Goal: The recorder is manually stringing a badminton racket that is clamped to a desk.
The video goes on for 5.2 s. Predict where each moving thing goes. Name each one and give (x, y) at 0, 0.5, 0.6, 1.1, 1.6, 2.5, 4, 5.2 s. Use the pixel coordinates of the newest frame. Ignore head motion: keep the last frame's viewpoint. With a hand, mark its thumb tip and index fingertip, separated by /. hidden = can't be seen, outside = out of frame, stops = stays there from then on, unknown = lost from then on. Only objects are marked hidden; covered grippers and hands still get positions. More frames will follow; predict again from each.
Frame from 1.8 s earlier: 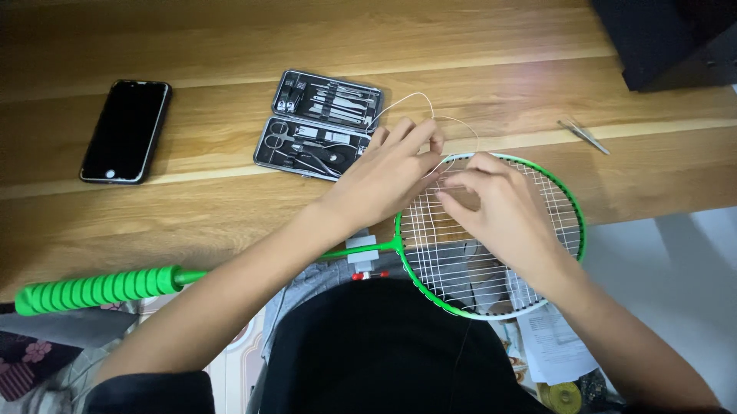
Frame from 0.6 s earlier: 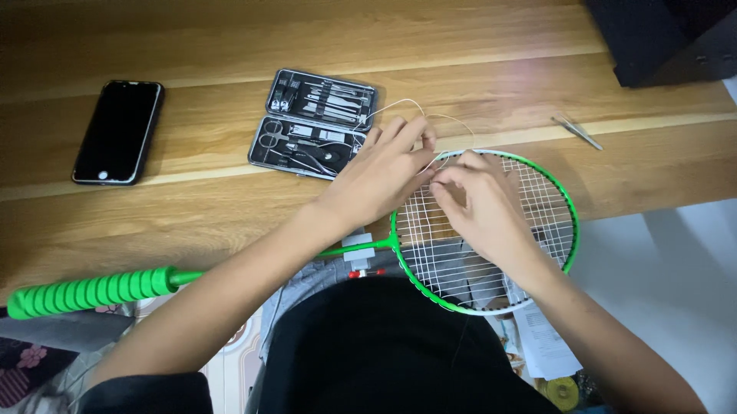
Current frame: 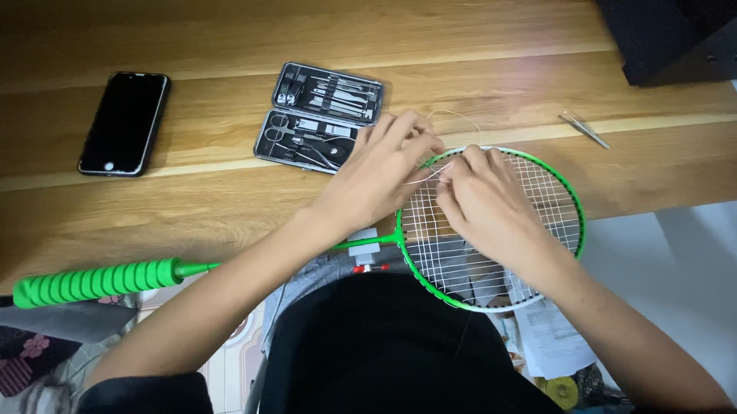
white racket string: (435, 173) (421, 169) (422, 169) (424, 168) (426, 167) stops
left hand: (429, 178)/(434, 151) (390, 147)/(388, 136) (389, 149)/(389, 137) (386, 151)/(386, 138) (386, 152)/(386, 139) (386, 154)/(386, 140) (384, 161)/(385, 143) (383, 160)/(384, 144)
right hand: (442, 189)/(450, 180) (460, 189)/(451, 170) (463, 189)/(456, 170) (452, 199)/(450, 187) (450, 195)/(449, 181) (448, 195)/(437, 180) (448, 211)/(447, 196) (458, 226)/(452, 209)

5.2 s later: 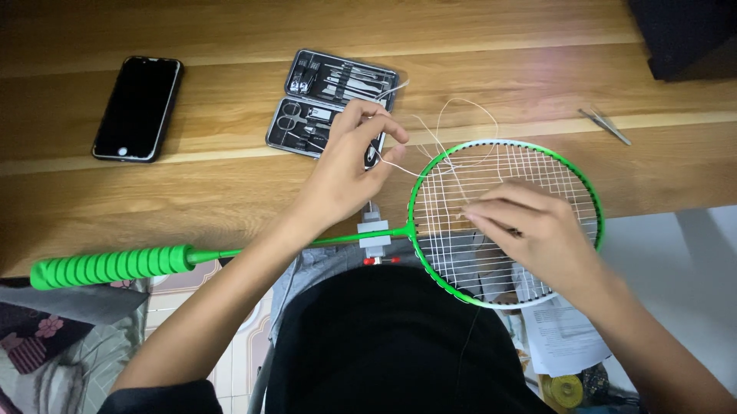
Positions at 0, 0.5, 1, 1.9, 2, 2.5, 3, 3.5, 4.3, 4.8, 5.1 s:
right hand: (473, 224)/(468, 207) (462, 225)/(460, 213) (453, 229)/(462, 223) (465, 230)/(466, 219) (469, 230)/(465, 216) (473, 229)/(463, 212) (477, 222)/(473, 210) (468, 229)/(454, 203) (467, 230)/(471, 218) (474, 246)/(469, 228) (470, 245)/(465, 228)

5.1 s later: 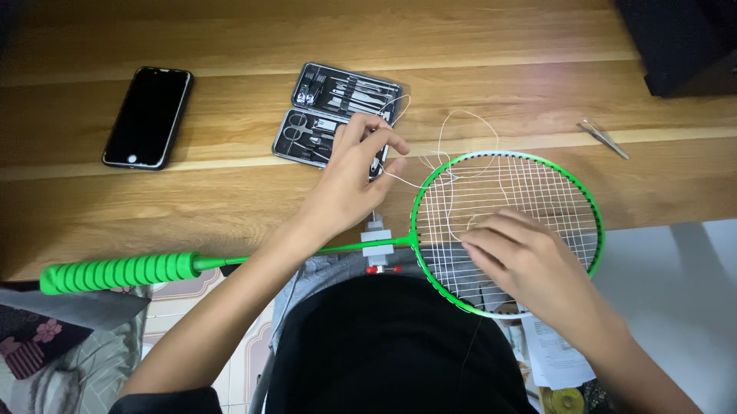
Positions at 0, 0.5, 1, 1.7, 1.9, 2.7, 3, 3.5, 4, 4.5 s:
left hand: (401, 165)/(403, 149) (402, 165)/(402, 149) (401, 164)/(402, 149) (402, 165)/(402, 148) (403, 165)/(403, 147) (402, 166)/(402, 149) (402, 165)/(402, 148) (402, 166)/(402, 150) (402, 166)/(403, 148) (379, 170)/(381, 150)
right hand: (471, 252)/(466, 235) (465, 252)/(459, 235) (466, 251)/(464, 238) (461, 253)/(470, 243) (472, 256)/(471, 240) (477, 272)/(472, 251) (481, 270)/(474, 250) (482, 272)/(471, 248) (481, 271)/(472, 249) (477, 266)/(475, 249)

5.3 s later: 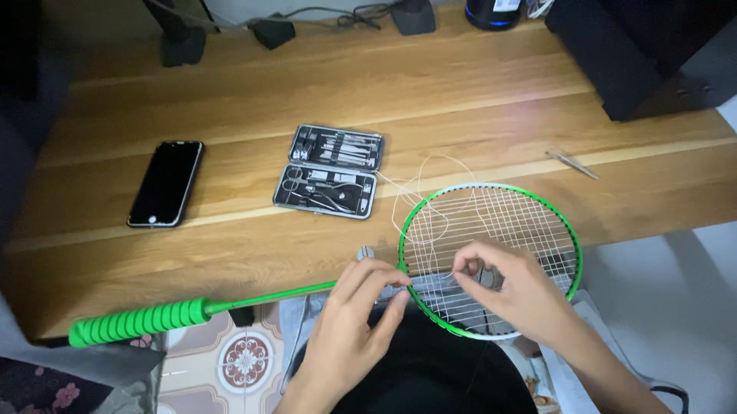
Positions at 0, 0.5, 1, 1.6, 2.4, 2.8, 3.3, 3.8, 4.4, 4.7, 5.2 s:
white racket string: (433, 224) (429, 230) (426, 233) (426, 234) (427, 236) (442, 238) (437, 243) stops
left hand: (406, 299)/(403, 284) (428, 375)/(427, 369) (363, 306)/(366, 304) (362, 306)/(366, 304) (363, 305)/(366, 305) (363, 305)/(365, 305) (364, 304)/(366, 305) (364, 303)/(366, 304) (363, 303)/(366, 304) (364, 303)/(366, 304) (418, 364)/(423, 358)
right hand: (455, 284)/(458, 272) (463, 273)/(461, 259) (462, 283)/(463, 270) (469, 283)/(469, 272) (461, 288)/(470, 279) (462, 288)/(470, 279) (474, 289)/(471, 274) (463, 298)/(463, 285) (457, 298)/(461, 288) (455, 300)/(463, 288) (465, 298)/(464, 283)

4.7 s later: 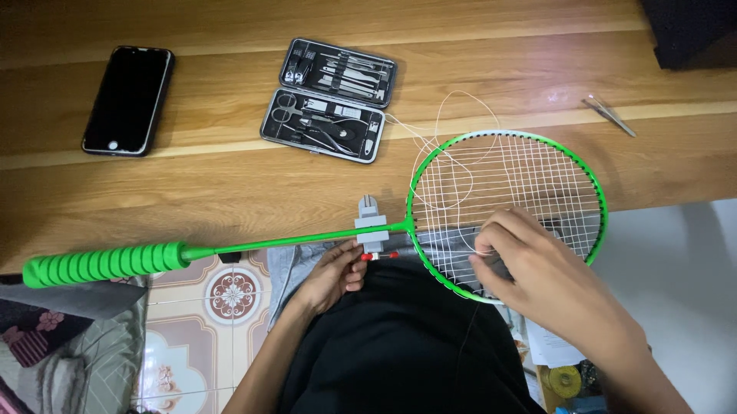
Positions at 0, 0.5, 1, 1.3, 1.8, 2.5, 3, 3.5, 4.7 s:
left hand: (359, 250)/(362, 251) (425, 329)/(430, 322) (439, 331)/(444, 319) (441, 333)/(445, 323) (440, 336)/(443, 326) (442, 338)/(444, 327) (443, 337)/(445, 327) (445, 341)/(448, 328) (444, 344)/(446, 329)
right hand: (473, 262)/(483, 250) (487, 262)/(488, 246) (486, 273)/(485, 258) (492, 280)/(485, 258) (483, 281)/(480, 261) (484, 278)/(478, 258) (473, 281)/(480, 262) (475, 275)/(480, 261) (490, 291)/(486, 271)

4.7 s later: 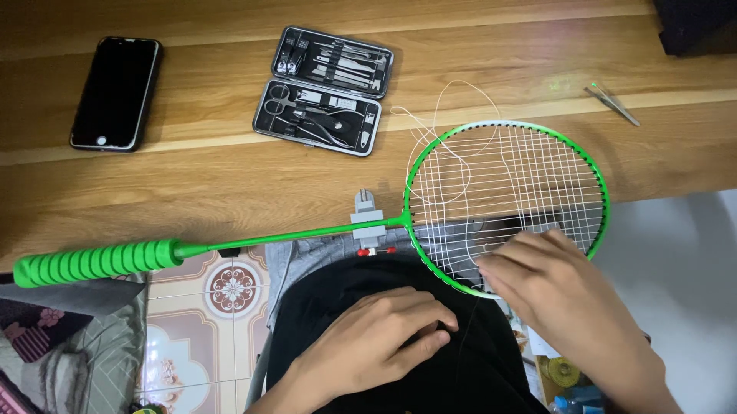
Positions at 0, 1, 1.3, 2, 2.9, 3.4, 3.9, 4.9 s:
left hand: (445, 342)/(446, 326) (445, 350)/(447, 335) (445, 349)/(447, 335) (441, 348)/(443, 334) (440, 333)/(441, 321) (437, 286)/(442, 262) (464, 288)/(460, 269) (451, 274)/(451, 269)
right hand: (491, 287)/(488, 266) (468, 284)/(483, 273) (478, 290)/(484, 278) (492, 295)/(489, 276) (488, 306)/(485, 293) (480, 283)/(472, 270) (479, 278)/(473, 272) (470, 282)/(466, 268)

